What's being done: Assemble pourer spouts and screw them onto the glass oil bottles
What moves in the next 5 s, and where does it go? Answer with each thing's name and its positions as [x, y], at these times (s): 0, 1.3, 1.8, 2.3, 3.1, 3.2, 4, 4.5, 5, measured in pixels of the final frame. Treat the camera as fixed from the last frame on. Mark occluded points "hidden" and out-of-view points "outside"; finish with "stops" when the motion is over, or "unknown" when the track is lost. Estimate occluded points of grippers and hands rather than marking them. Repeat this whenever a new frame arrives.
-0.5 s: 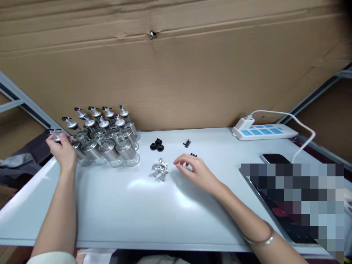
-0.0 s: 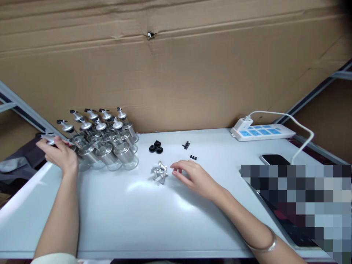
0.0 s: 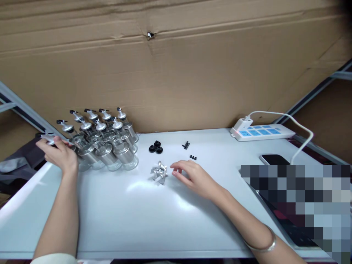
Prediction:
silver pourer spout: [51, 138] [53, 138] [88, 151] [145, 173] [168, 181] [168, 181] [171, 186] [179, 194] [173, 184]
black spout flip cap: [41, 135] [46, 133] [86, 146] [146, 167] [172, 173] [172, 175] [170, 176] [194, 157] [192, 148]

